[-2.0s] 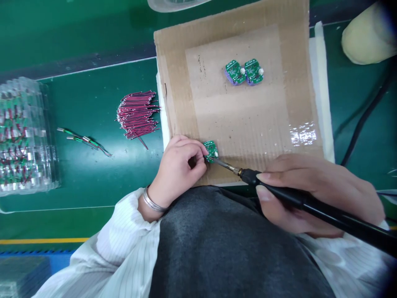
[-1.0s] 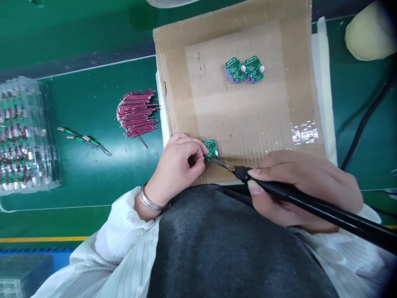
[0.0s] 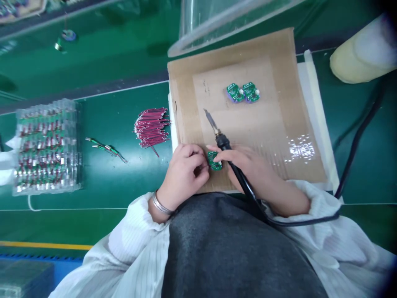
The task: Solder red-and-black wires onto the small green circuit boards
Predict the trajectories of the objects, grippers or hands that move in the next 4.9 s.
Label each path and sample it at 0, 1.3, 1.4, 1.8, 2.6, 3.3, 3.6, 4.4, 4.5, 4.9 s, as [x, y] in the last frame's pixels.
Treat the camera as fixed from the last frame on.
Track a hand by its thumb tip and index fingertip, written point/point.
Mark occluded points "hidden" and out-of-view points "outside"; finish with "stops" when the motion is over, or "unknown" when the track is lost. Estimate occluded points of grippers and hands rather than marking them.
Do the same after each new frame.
black soldering iron: [234, 166] [237, 167] [247, 165] [237, 168] [280, 170] [284, 168] [284, 168] [280, 171] [281, 171] [272, 176]
small connector with wire leads: [104, 149] [119, 146] [128, 148] [200, 162] [230, 163] [232, 164] [232, 165] [236, 165] [236, 165] [232, 166]
left hand: [205, 166]/[207, 169] [116, 148]/[115, 151] [132, 148]/[131, 148] [204, 161]/[204, 164] [225, 167]/[221, 169] [224, 164]/[220, 170] [225, 164]/[220, 170] [226, 168]/[224, 174] stops
right hand: [226, 167]/[211, 162] [218, 168]/[216, 160] [223, 166]/[224, 160] [223, 168]/[222, 164] [232, 166]/[253, 160] [233, 167]/[253, 159] [235, 168]/[253, 161] [233, 167]/[249, 162] [234, 167]/[249, 162] [233, 167]/[234, 168]

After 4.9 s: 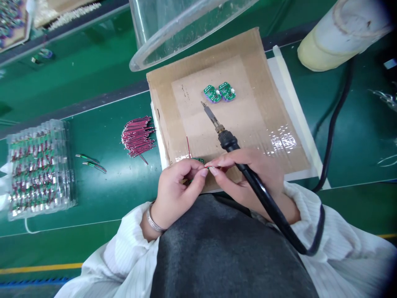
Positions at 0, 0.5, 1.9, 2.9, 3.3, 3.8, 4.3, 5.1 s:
black soldering iron: [247, 171] [253, 169] [255, 171] [255, 170] [253, 170] [248, 168] [244, 168] [248, 169]
small connector with wire leads: [208, 167] [208, 169] [210, 171] [208, 169] [209, 171] [199, 167] [204, 168] [205, 164]
left hand: [206, 170]/[205, 176] [209, 169]/[206, 178] [210, 174]/[209, 181] [206, 171]/[206, 176] [208, 174]/[208, 180] [197, 168]/[197, 173] [202, 170]/[202, 176] [204, 169]/[203, 171]
right hand: [212, 167]/[212, 168] [211, 169]/[219, 164] [214, 172]/[226, 161] [212, 171]/[226, 159] [211, 171]/[224, 159] [216, 163]/[216, 158] [204, 171]/[216, 161] [208, 170]/[221, 161]

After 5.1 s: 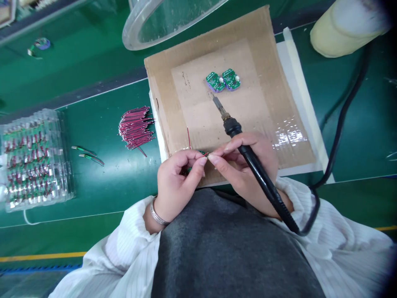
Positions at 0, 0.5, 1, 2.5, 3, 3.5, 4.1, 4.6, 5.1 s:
black soldering iron: [252, 161] [288, 160] [305, 167] [285, 184] [288, 182] [287, 181] [281, 181] [278, 185] [287, 182]
left hand: [205, 161]/[204, 163] [196, 159]/[197, 163] [197, 159]/[197, 164] [198, 157]/[198, 161] [197, 158]/[197, 162] stops
right hand: [210, 162]/[224, 152] [247, 149]/[243, 134] [272, 168]/[276, 156] [241, 172]/[241, 171] [246, 169]/[251, 169] [243, 169]/[247, 168] [239, 170]/[243, 168] [240, 171]/[241, 171] [245, 168]/[249, 168]

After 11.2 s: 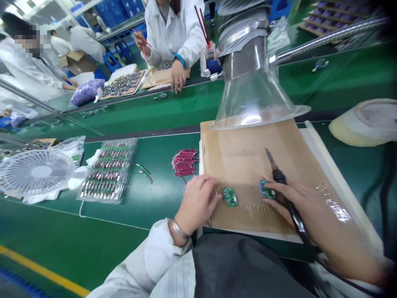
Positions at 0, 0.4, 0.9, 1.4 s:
black soldering iron: [271, 207] [276, 212] [260, 213] [266, 216]
small green circuit board: [257, 193] [266, 187] stops
left hand: [217, 196]/[217, 185] [184, 180]/[184, 182] [221, 203]/[222, 207] [223, 207]/[225, 207]

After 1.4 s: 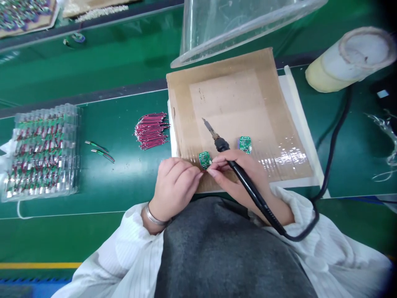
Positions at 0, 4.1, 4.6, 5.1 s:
black soldering iron: [242, 175] hidden [263, 188] [276, 178]
red-and-black wire: [205, 171] [197, 166] [197, 166] [192, 160]

